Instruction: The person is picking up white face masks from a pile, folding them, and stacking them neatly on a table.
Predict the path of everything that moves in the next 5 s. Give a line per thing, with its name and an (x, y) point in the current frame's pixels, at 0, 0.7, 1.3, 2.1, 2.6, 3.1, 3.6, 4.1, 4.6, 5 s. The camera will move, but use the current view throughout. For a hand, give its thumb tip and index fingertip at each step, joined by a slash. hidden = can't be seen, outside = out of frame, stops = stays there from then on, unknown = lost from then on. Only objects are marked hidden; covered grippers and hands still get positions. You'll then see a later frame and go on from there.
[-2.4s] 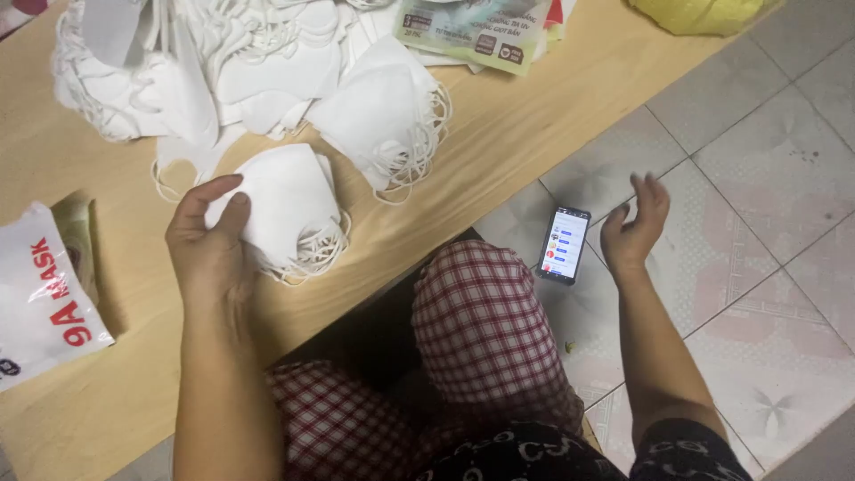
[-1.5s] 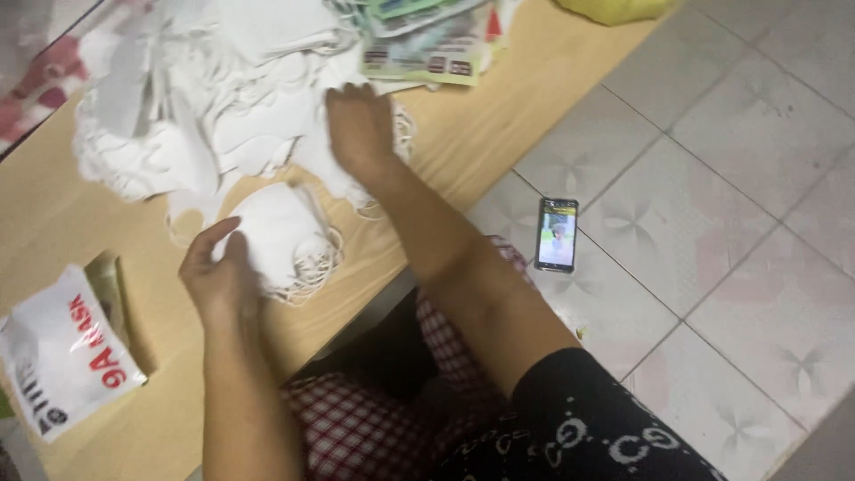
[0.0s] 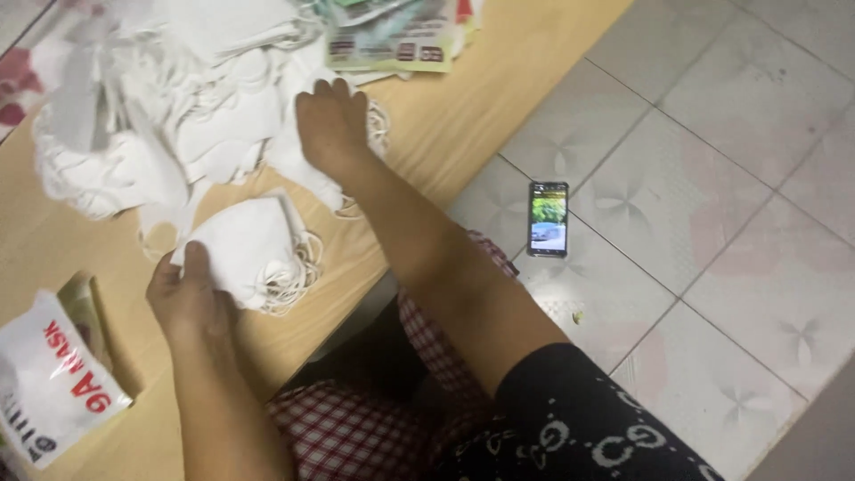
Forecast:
stack of white face masks: (247, 250) (242, 249) (233, 256) (226, 267) (227, 268) (224, 260) (234, 258) (230, 260) (239, 266) (230, 256)
white face mask: (305, 154) (313, 152) (211, 157) (205, 225) (197, 245) (206, 250) (227, 248) (218, 252) hidden hidden
white face mask: hidden hidden (338, 130) (338, 130) (338, 130) (338, 130) (313, 148) (251, 153) (223, 255) (207, 252)
left hand: (194, 244)/(196, 240) (174, 250)/(175, 231) (168, 252)/(163, 241) (157, 255)/(153, 237) (128, 258)/(159, 230) (172, 263)/(129, 256) (184, 258)/(176, 244) (174, 253)/(171, 245) (136, 250)/(161, 230) (178, 254)/(153, 247)
right hand: (321, 123)/(306, 117) (329, 138)/(312, 116) (213, 123)/(218, 89) (209, 176)/(221, 153) (207, 215)/(209, 199) (255, 162)/(266, 140) (334, 146)/(315, 133) (298, 128)/(269, 126) (212, 202)/(205, 205) (252, 163)/(242, 168)

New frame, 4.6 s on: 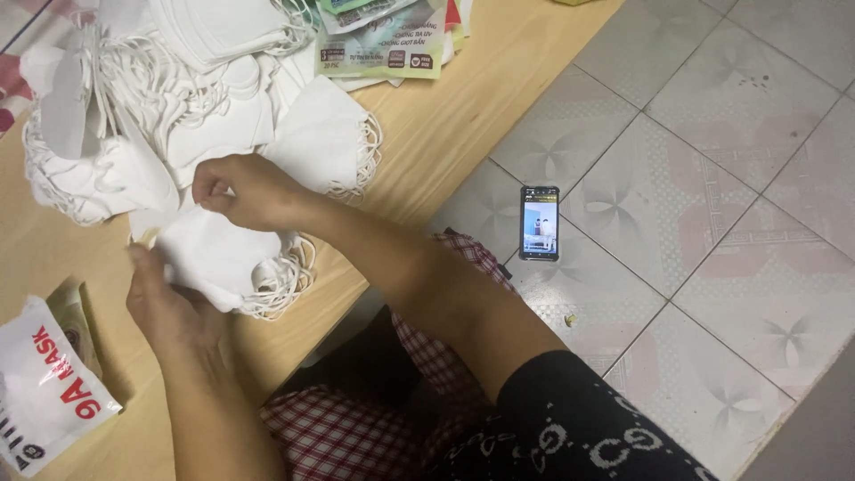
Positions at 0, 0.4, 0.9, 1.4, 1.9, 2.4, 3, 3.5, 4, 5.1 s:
stack of white face masks: (234, 263) (225, 254) (230, 247) (233, 253) (226, 250) (232, 249) (230, 249) (230, 252) (230, 264) (229, 245)
white face mask: (218, 247) (202, 245) (166, 259) (133, 280) hidden hidden hidden hidden hidden hidden
white face mask: (321, 134) (321, 134) (292, 154) (200, 195) (210, 239) (221, 236) (222, 236) (219, 240) hidden hidden
white face mask: hidden hidden hidden hidden (304, 124) (304, 124) (294, 131) (203, 126) (177, 222) (208, 225)
left hand: (131, 246)/(156, 227) (173, 252)/(148, 245) (170, 248)/(165, 235) (158, 238)/(173, 233) (163, 247)/(154, 242) (172, 248)/(161, 233) (175, 247)/(165, 234) (154, 243)/(161, 235) (167, 241)/(161, 223) (185, 250)/(175, 235)
right hand: (207, 200)/(200, 203) (246, 162)/(237, 167) (319, 143)/(315, 117) (251, 157)/(245, 138) (247, 154)/(249, 138) (313, 141)/(307, 118) (326, 130)/(308, 79) (217, 108)/(217, 98) (199, 195)/(199, 191) (313, 140)/(319, 116)

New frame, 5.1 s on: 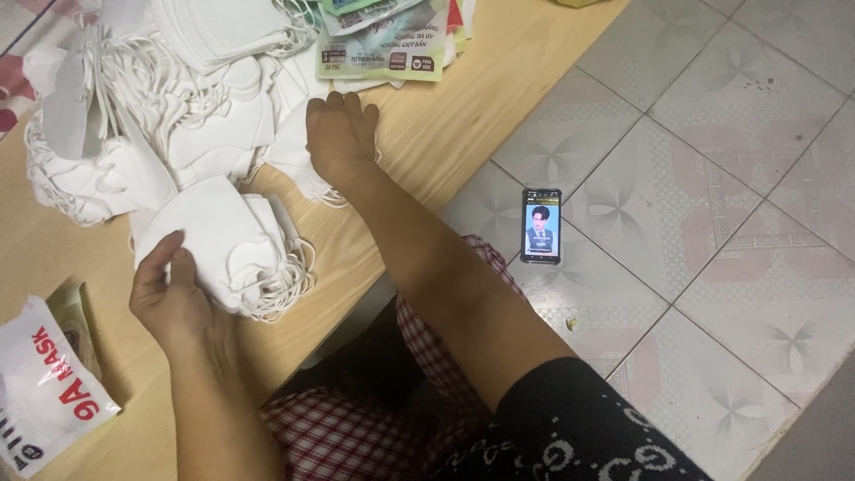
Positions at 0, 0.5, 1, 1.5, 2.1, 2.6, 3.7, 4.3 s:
white face mask: (297, 147) (272, 145) (97, 255) (194, 249) (184, 255) (120, 273) hidden hidden
white face mask: hidden hidden (332, 129) (332, 129) (291, 155) (241, 179) (205, 234) (217, 235)
white face mask: hidden hidden hidden hidden hidden hidden (288, 155) (267, 155)
left hand: (186, 255)/(176, 240) (185, 254)/(174, 241) (143, 230)/(184, 226) (173, 238)/(177, 233) (190, 243)/(182, 247) (165, 244)/(167, 237) (164, 240)/(161, 231) (175, 255)/(143, 231)
right hand: (315, 144)/(321, 120) (321, 120)/(313, 110) (232, 191)/(229, 180) (283, 162)/(280, 147) (315, 138)/(312, 139) (279, 175)/(260, 161) (315, 151)/(313, 153) (308, 148)/(285, 135)

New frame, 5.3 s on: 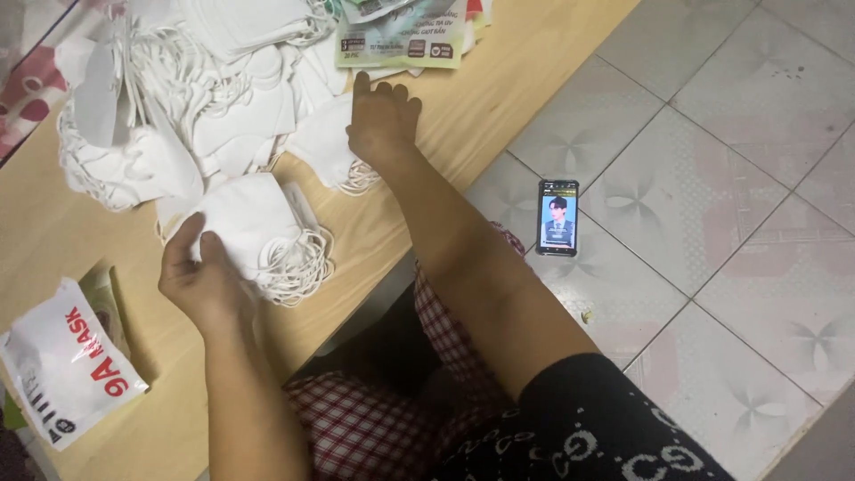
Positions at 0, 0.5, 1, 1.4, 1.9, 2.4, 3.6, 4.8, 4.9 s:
stack of white face masks: (259, 234) (256, 231) (263, 249) (249, 243) (253, 243) (255, 242) (253, 240) (259, 257) (259, 257)
white face mask: (327, 142) (314, 132) (244, 216) (230, 232) (239, 231) (239, 228) hidden hidden hidden
white face mask: hidden hidden (323, 147) (323, 147) (323, 147) (292, 133) (225, 233) hidden hidden
white face mask: hidden hidden hidden hidden hidden hidden (318, 144) (230, 222) (224, 232)
left hand: (208, 237)/(199, 221) (204, 232)/(196, 221) (192, 223)/(203, 223) (198, 234)/(170, 228) (202, 242)/(194, 234) (203, 244)/(194, 233) (205, 239)/(176, 225) (176, 228)/(202, 232) (195, 226)/(201, 225)
right hand: (349, 128)/(364, 79) (328, 90)/(323, 87) (252, 165)/(252, 151) (264, 164)/(273, 128) (342, 134)/(359, 112) (316, 92)/(313, 87) (343, 142)/(352, 106) (249, 172)/(243, 165) (244, 186)/(242, 178)

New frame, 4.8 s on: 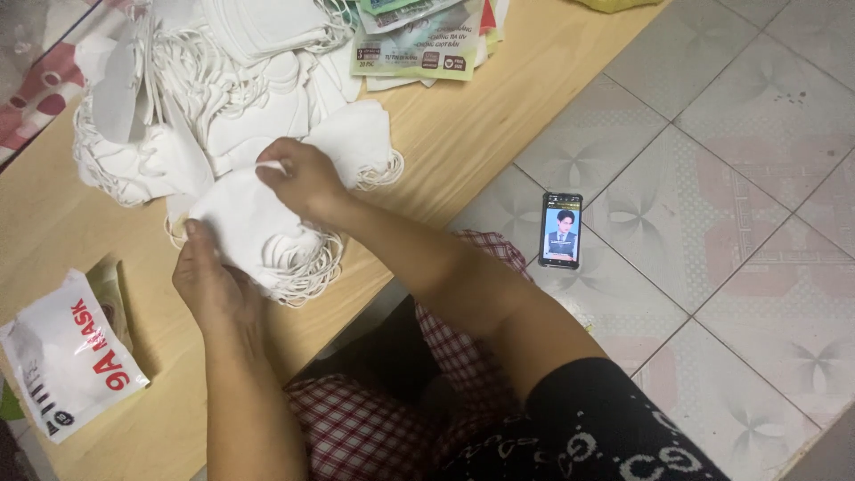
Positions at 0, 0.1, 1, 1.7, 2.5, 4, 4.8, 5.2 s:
stack of white face masks: (271, 247) (271, 248) (268, 239) (271, 235) (260, 237) (275, 239) (271, 218) (270, 219)
white face mask: (243, 214) (236, 224) (253, 228) (256, 222) hidden hidden hidden hidden
white face mask: (351, 136) (351, 136) (351, 136) (341, 138) (243, 152) hidden hidden hidden
left hand: (193, 214)/(217, 220) (210, 214)/(216, 214) (226, 230)/(221, 227) (213, 232)/(204, 223) (206, 230)/(200, 214) (220, 220)/(220, 208) stops
right hand: (264, 166)/(258, 159) (259, 179)/(256, 171) (360, 142)/(364, 123) (364, 134)/(369, 104) (296, 105)/(295, 98) (259, 158)/(258, 154) (370, 117)/(354, 90) (359, 101)/(345, 100)

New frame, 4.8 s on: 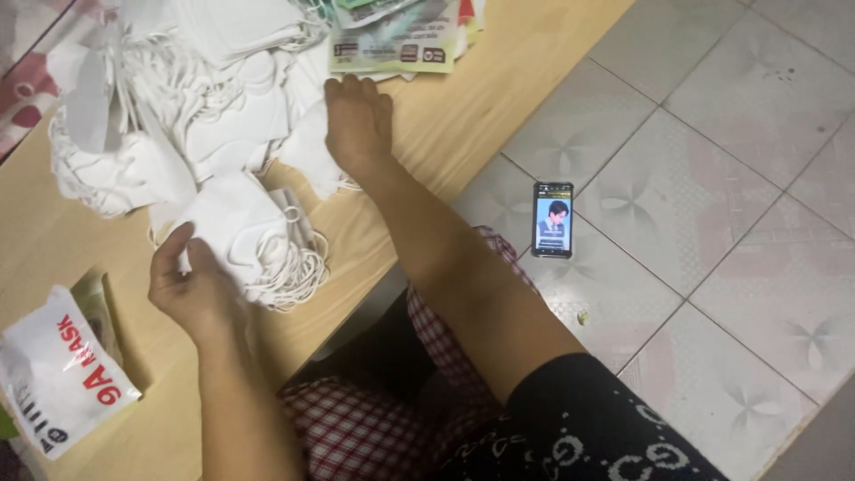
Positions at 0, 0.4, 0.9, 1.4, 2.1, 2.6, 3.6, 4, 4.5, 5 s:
stack of white face masks: (251, 237) (250, 238) (253, 254) (253, 259) (249, 239) (249, 239) (246, 241) (251, 239) (254, 243) (259, 252)
white face mask: (310, 147) (310, 139) (226, 214) (218, 226) (222, 227) (218, 229) hidden hidden hidden hidden
white face mask: hidden hidden (331, 144) (331, 144) (331, 144) (322, 145) (222, 227) (234, 224) (240, 226) hidden
white face mask: hidden hidden hidden hidden hidden hidden (309, 156) (309, 156) (289, 111) (227, 206)
left hand: (194, 243)/(190, 229) (195, 246)/(190, 233) (167, 239)/(187, 235) (150, 246)/(170, 239) (198, 244)/(186, 231) (198, 242)/(186, 231) (195, 245)/(172, 234) (196, 245)/(188, 233) (201, 246)/(196, 236) (160, 241)/(200, 216)
right hand: (351, 124)/(332, 96) (337, 109)/(322, 109) (244, 159)/(250, 152) (238, 162)/(240, 164) (335, 134)/(353, 98) (339, 104)/(338, 104) (301, 141)/(314, 124) (347, 143)/(345, 122) (310, 80)/(307, 60) (247, 161)/(250, 155)

